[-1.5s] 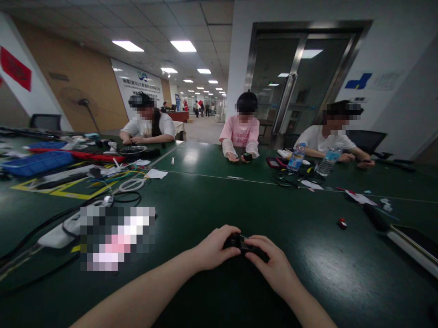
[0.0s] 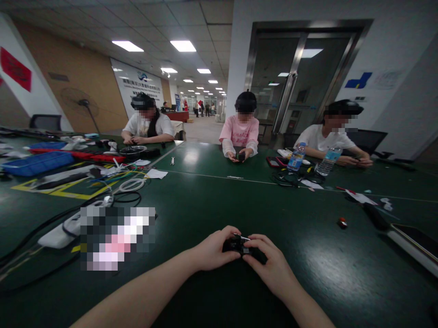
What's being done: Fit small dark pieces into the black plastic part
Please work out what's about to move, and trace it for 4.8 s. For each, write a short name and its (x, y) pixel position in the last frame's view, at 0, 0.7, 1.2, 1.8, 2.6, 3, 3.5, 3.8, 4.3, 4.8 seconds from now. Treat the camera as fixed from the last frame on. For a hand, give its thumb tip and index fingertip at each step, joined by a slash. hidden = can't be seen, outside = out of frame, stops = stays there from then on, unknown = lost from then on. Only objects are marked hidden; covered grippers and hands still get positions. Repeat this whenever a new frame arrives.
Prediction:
small dark piece: (244, 245) (245, 245) (245, 245) (244, 248) (245, 250) (244, 252) (245, 252) (245, 251) (245, 250) (258, 236)
right hand: (247, 256)/(243, 248) (248, 256)/(243, 250) (248, 256)/(242, 249) (248, 256)/(242, 248) (246, 260)/(242, 250) (246, 259)/(241, 250) (247, 258)/(242, 251) (247, 258)/(242, 250) (247, 256)/(242, 249) (260, 241)/(258, 230)

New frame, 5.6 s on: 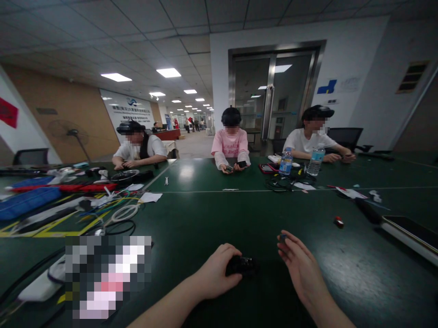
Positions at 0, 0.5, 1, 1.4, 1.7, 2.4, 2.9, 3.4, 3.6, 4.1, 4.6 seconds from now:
small dark piece: (282, 238) (281, 238) (264, 244) (246, 261) (246, 269) (247, 267) (246, 266) stops
left hand: (239, 280)/(244, 259) (240, 280)/(245, 259) (239, 279)/(244, 258) (239, 280)/(244, 259) (240, 279)/(244, 259) (240, 278)/(245, 258) (238, 276)/(244, 255) (238, 275)/(242, 250) (238, 275)/(242, 249) (238, 276)/(240, 251) (239, 272)/(240, 255)
right hand: (286, 238)/(283, 233) (284, 238)/(282, 233) (265, 246)/(263, 240) (251, 267)/(246, 258) (249, 276)/(241, 268) (255, 278)/(246, 258) (253, 275)/(245, 265) (253, 274)/(246, 255) (252, 273)/(246, 253) (252, 273)/(245, 254) (250, 269)/(244, 261)

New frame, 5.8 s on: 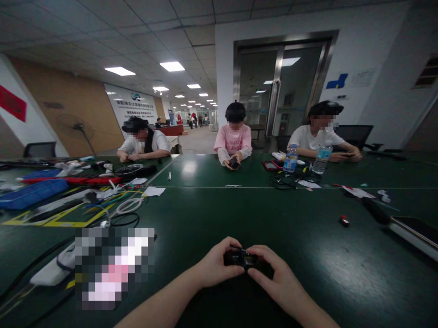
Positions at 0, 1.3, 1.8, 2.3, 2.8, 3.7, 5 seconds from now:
small dark piece: (248, 261) (248, 264) (248, 262) (248, 257) (248, 258) (246, 259) (272, 232)
right hand: (251, 269)/(245, 253) (251, 274)/(244, 265) (251, 269)/(245, 262) (252, 264)/(246, 257) (253, 267)/(246, 260) (253, 266)/(246, 258) (274, 236)/(271, 228)

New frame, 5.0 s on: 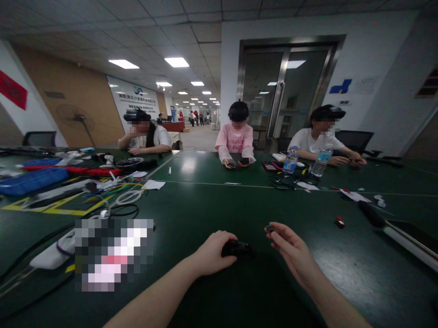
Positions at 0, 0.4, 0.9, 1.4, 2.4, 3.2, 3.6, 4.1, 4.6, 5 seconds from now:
small dark piece: (270, 229) (270, 228) (269, 229) (265, 231) (243, 252) (243, 251) (244, 245) stops
left hand: (234, 261)/(239, 243) (235, 260)/(240, 240) (235, 260)/(239, 240) (235, 260)/(239, 240) (236, 259)/(240, 241) (236, 259)/(239, 241) (233, 255)/(239, 233) (234, 258)/(238, 236) stops
right hand: (272, 232)/(269, 225) (272, 232)/(269, 226) (271, 232)/(269, 224) (268, 236)/(266, 226) (247, 259)/(239, 251) (250, 260)/(243, 243) (250, 256)/(244, 237) stops

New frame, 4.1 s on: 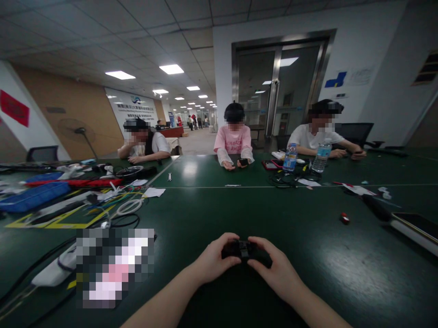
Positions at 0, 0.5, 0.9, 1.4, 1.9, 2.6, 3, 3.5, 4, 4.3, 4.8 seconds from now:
right hand: (252, 261)/(247, 240) (252, 261)/(248, 239) (252, 260)/(246, 241) (252, 260)/(247, 243) (251, 259)/(247, 244) (252, 260)/(247, 248) (252, 263)/(245, 245) (250, 263)/(243, 251) stops

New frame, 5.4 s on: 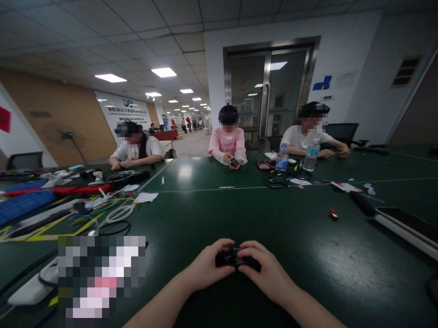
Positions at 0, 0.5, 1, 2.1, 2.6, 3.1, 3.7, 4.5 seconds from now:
small dark piece: (238, 259) (239, 259) (239, 259) (239, 260) (238, 260) (239, 259) (238, 259) (248, 247)
right hand: (243, 268)/(236, 259) (243, 268)/(236, 258) (243, 268)/(237, 258) (242, 268)/(236, 260) (243, 268)/(237, 259) (243, 268)/(236, 259) (242, 268)/(236, 259) (250, 252)/(247, 245)

